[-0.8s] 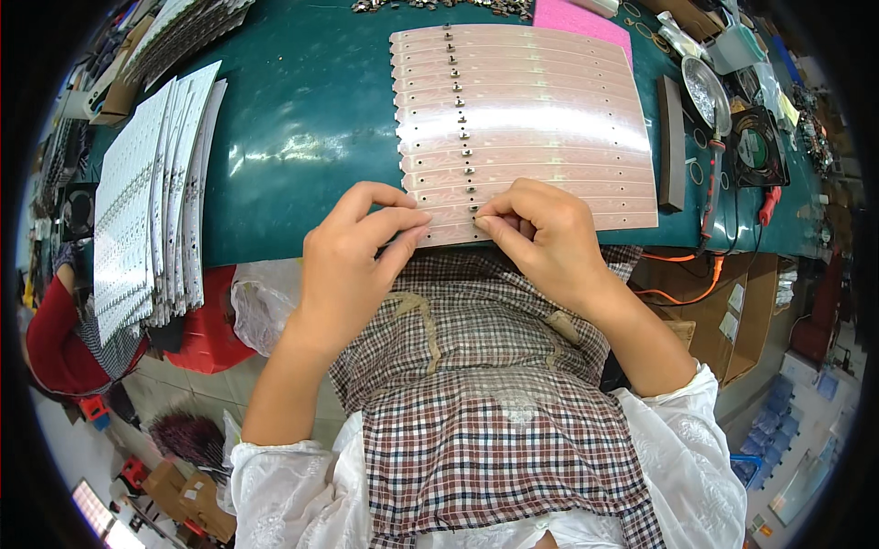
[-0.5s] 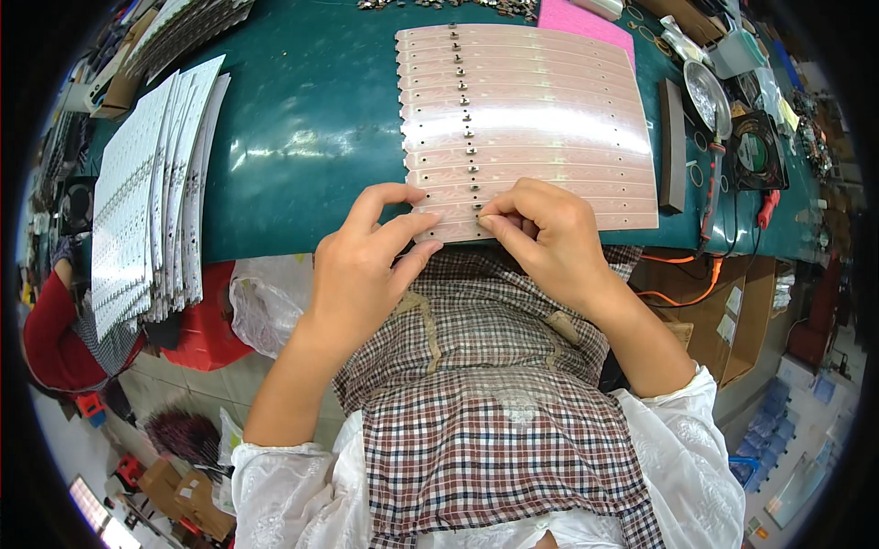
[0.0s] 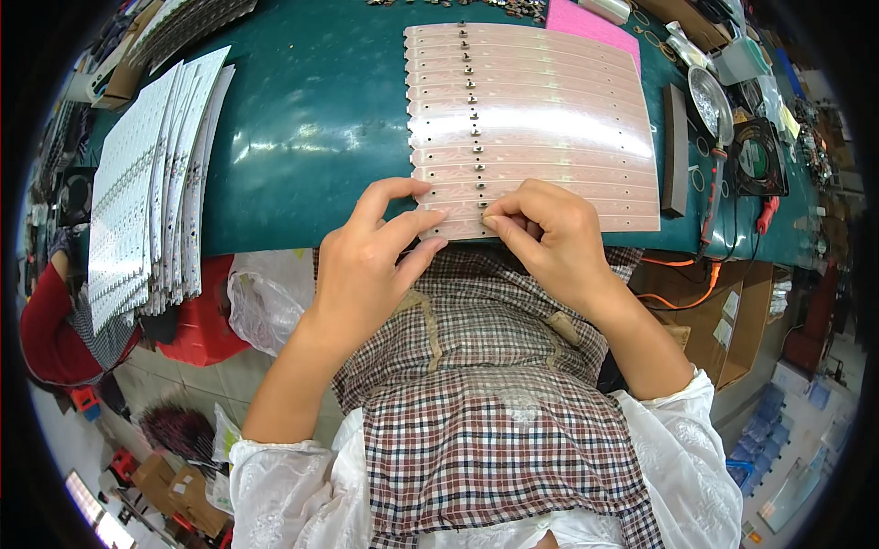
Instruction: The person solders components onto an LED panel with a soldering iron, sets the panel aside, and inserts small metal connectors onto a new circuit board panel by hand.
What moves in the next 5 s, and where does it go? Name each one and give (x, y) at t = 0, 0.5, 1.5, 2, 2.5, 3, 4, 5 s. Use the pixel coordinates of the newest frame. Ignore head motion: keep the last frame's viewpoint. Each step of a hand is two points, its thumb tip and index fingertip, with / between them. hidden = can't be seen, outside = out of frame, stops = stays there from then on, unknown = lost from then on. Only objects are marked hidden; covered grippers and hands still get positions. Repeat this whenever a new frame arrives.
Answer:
LED circuit panel with pink back and white front: (530, 126) (530, 126) (538, 110) (542, 264) (532, 278) (532, 285) (536, 296) (532, 263)
left hand: (435, 243)/(434, 217) (441, 252)/(435, 207) (283, 206)/(295, 167) (367, 141)/(375, 125) (386, 172)/(382, 139) (410, 200)/(391, 167) (392, 209)/(370, 165) (350, 171)/(345, 154)
right hand: (494, 221)/(500, 219) (497, 233)/(504, 227) (593, 22)/(544, 6) (662, 221)/(670, 193) (649, 241)/(676, 220) (649, 241)/(674, 219) (638, 219)/(659, 181) (671, 202)/(680, 188)

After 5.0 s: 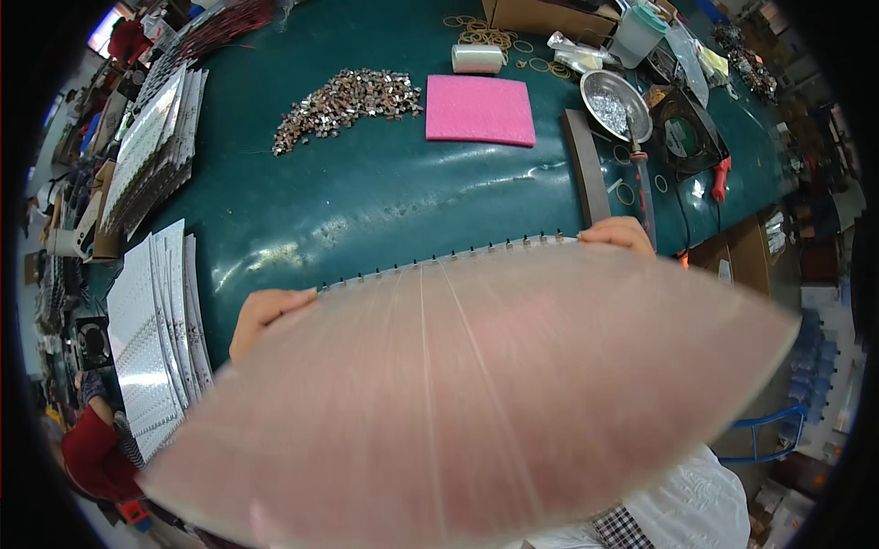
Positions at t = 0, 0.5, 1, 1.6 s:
LED circuit panel with pink back and white front: (460, 350) (447, 200) stops
left hand: (307, 313)/(301, 299) (354, 227)/(338, 225) (411, 261)/(420, 264) (518, 282)/(506, 285)
right hand: (579, 247)/(584, 231) (549, 211)/(552, 200) (533, 228)/(544, 190) (653, 196)/(652, 179)

